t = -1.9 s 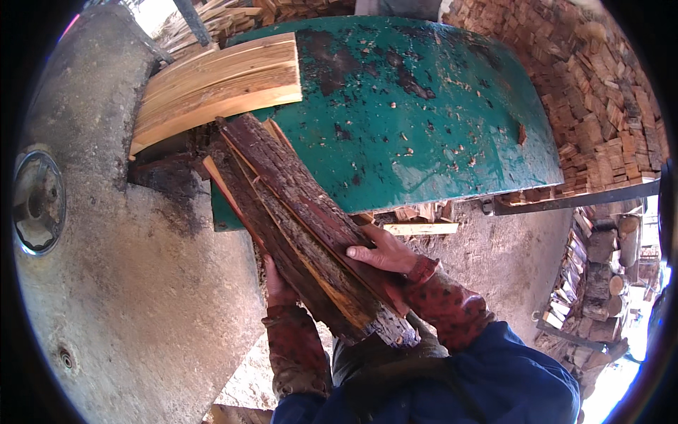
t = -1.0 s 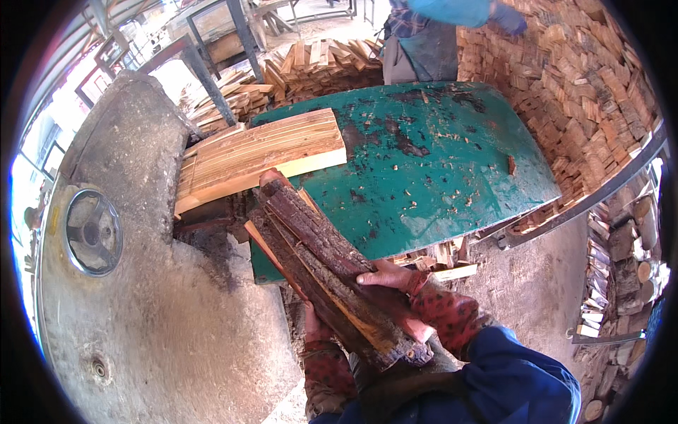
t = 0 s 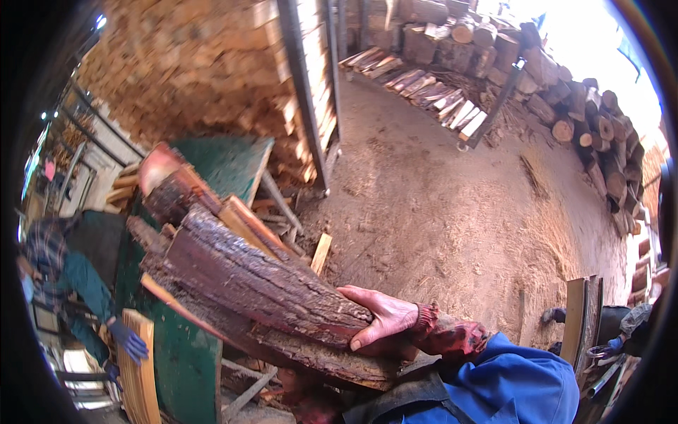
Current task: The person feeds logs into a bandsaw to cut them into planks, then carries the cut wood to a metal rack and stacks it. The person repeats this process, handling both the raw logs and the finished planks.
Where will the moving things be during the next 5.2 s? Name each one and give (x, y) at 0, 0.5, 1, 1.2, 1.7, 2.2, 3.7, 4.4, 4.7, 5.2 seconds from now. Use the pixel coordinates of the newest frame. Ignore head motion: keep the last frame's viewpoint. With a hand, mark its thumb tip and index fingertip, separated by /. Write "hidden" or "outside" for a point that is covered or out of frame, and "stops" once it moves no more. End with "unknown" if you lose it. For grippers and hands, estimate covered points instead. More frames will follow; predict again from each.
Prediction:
bundle of bark-covered slabs: (265, 286) (379, 147) (425, 85) (427, 71) (405, 42) (405, 31) (405, 58) (409, 72) stops
left hand: (298, 354)/(293, 329) (357, 224)/(352, 212) (403, 106)/(408, 114) (409, 89)/(414, 99) (389, 57)/(394, 67) (387, 39)/(392, 50) (398, 58)/(398, 67) (399, 73)/(395, 70) (397, 83)/(394, 82) (392, 83)/(387, 83)
right hand: (358, 348)/(336, 290) (442, 197)/(429, 172) (449, 108)/(451, 103) (449, 90)/(451, 86) (428, 45)/(427, 48) (417, 30)/(419, 37) (409, 63)/(407, 69) (404, 84)/(409, 86) stops

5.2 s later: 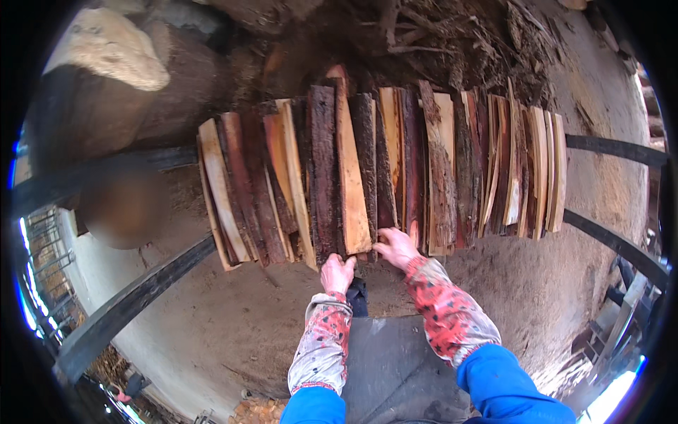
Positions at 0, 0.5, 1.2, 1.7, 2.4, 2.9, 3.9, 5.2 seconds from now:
left hand: (353, 259)/(340, 260) (368, 337)/(353, 335) (373, 318)/(357, 313) (434, 318)/(421, 316) (540, 304)/(532, 294) (569, 321)/(569, 316) (537, 375)/(537, 371) outside
right hand: (375, 247)/(381, 237) (480, 298)/(482, 290) (462, 374)/(461, 371) (471, 372)/(467, 373) (498, 378)/(491, 374) (485, 413)/(480, 413) outside outside

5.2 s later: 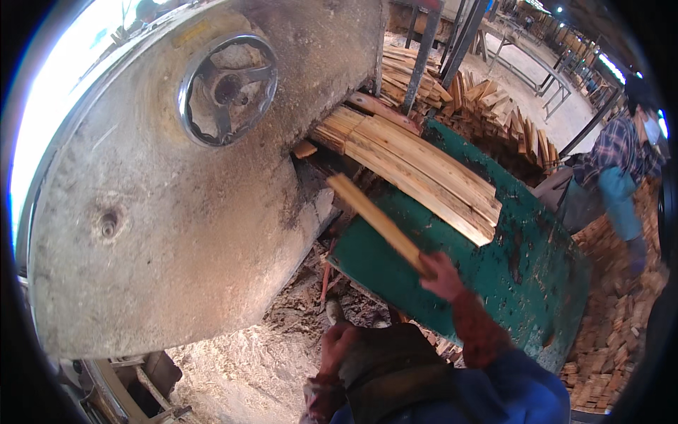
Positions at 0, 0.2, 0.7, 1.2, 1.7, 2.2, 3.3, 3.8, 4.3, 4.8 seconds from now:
long yellowish wood plank: (379, 223) (359, 254) (359, 266) (361, 263) (361, 262) (357, 263) (357, 276) (362, 286) stops
narrow bark-covered slab: (307, 151) (307, 151) (307, 151) (314, 156) (321, 162) (328, 169) (388, 254) (370, 257) (381, 265) (381, 262)
dark brown bark slab: hidden hidden hidden hidden hidden (467, 202) (467, 202) (467, 202) (468, 209) (493, 235)
left hand: (353, 330)/(355, 329) (369, 286)/(375, 287) (368, 274)/(370, 268) (372, 274)/(374, 272) (375, 276)/(376, 275) (367, 273)/(369, 271) (375, 279)/(367, 271) stops
right hand: (421, 282)/(422, 256) (400, 314)/(405, 286) (373, 252)/(379, 232) (351, 183)/(353, 160) (317, 168)/(321, 157) (350, 195)/(350, 178) (434, 297)/(432, 279) (401, 288)/(400, 275) (442, 228)/(471, 206) (483, 290)/(500, 267)

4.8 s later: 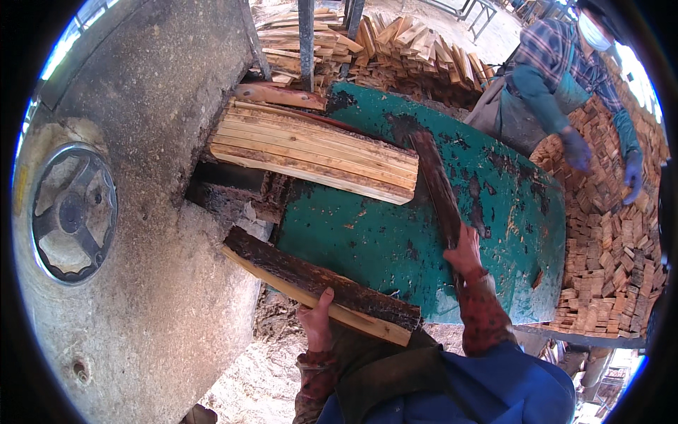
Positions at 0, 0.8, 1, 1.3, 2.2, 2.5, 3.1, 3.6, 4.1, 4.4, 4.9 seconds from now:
narrow bark-covered slab: (320, 278) (311, 278) (311, 279) (306, 277) (317, 284) (319, 284) (318, 286) (313, 278) (316, 280) hidden hidden
dark brown bark slab: (443, 201) (357, 272) (304, 271) (291, 275) (319, 268) (323, 265) (311, 275) (293, 278) (292, 283) hidden hidden
thin pale wood slat: hidden hidden hidden (367, 153) (367, 153) (364, 148) (360, 239) (267, 259) (281, 256) (278, 245) (288, 252)
reddish knotted wood slab: (281, 95) (281, 95) (281, 95) (281, 95) (281, 95) (394, 140) (388, 231) (308, 235) (312, 229) (287, 267) (296, 267)
right hand: (449, 253)/(462, 221) (424, 315)/(414, 280) (383, 296)/(366, 267) (367, 290)/(355, 270) (403, 167)/(411, 122) (413, 177)/(411, 137) (435, 255)/(426, 224) (352, 258)/(343, 232) (349, 237)/(339, 220) (308, 276)/(298, 253) (335, 208)/(330, 179)

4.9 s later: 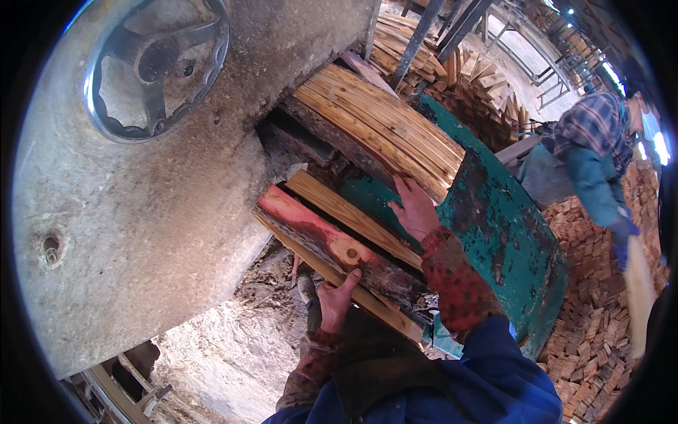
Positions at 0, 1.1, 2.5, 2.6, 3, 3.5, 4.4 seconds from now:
dark brown bark slab: (350, 146) (361, 227) (353, 224) (355, 225) (355, 225) (354, 230) (346, 224)
wide rough bark slab: hidden hidden hidden hidden hidden (323, 134) (338, 145)
right hand: (391, 203)/(398, 175) (408, 261)/(412, 243) (374, 280)/(378, 251) (372, 284)/(377, 252) (371, 284)/(376, 251) (376, 250)/(380, 220) (384, 206)/(395, 181)

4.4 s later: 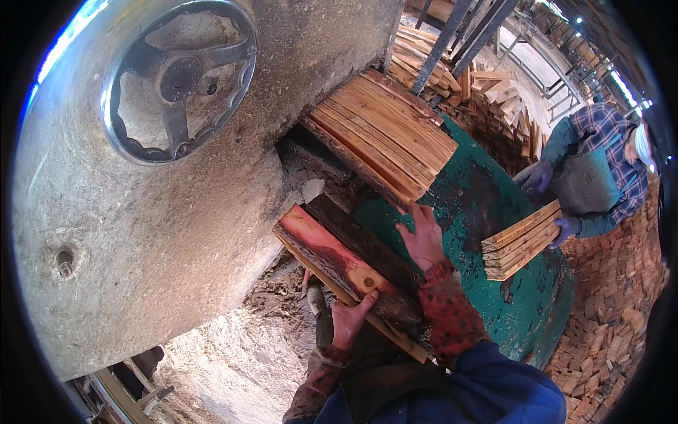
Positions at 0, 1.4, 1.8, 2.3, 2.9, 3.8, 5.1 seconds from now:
reddish knotted wood slab: (347, 265) (329, 254) (349, 256) (348, 256) (346, 263) (343, 256) (350, 261)
dark brown bark slab: (366, 246) hidden (378, 252) (375, 249) (377, 259) (356, 243) (367, 246)
wide rough bark slab: (358, 164) (375, 261) (351, 281) (351, 284) stops
thin bark-edged wood strip: hidden hidden hidden hidden hidden (336, 146) (363, 198)
left hand: (374, 291)/(365, 284) (364, 293)/(357, 288) (361, 297)/(357, 292) (368, 293)/(359, 287) (355, 292)/(346, 289) (364, 295)/(354, 288) (370, 296)/(362, 288)
right hand: (401, 225)/(412, 201) (431, 303)/(433, 285) (408, 324)/(411, 304) (401, 332)/(410, 300) (384, 338)/(397, 298) (389, 300)/(394, 268) (412, 267)/(407, 236)

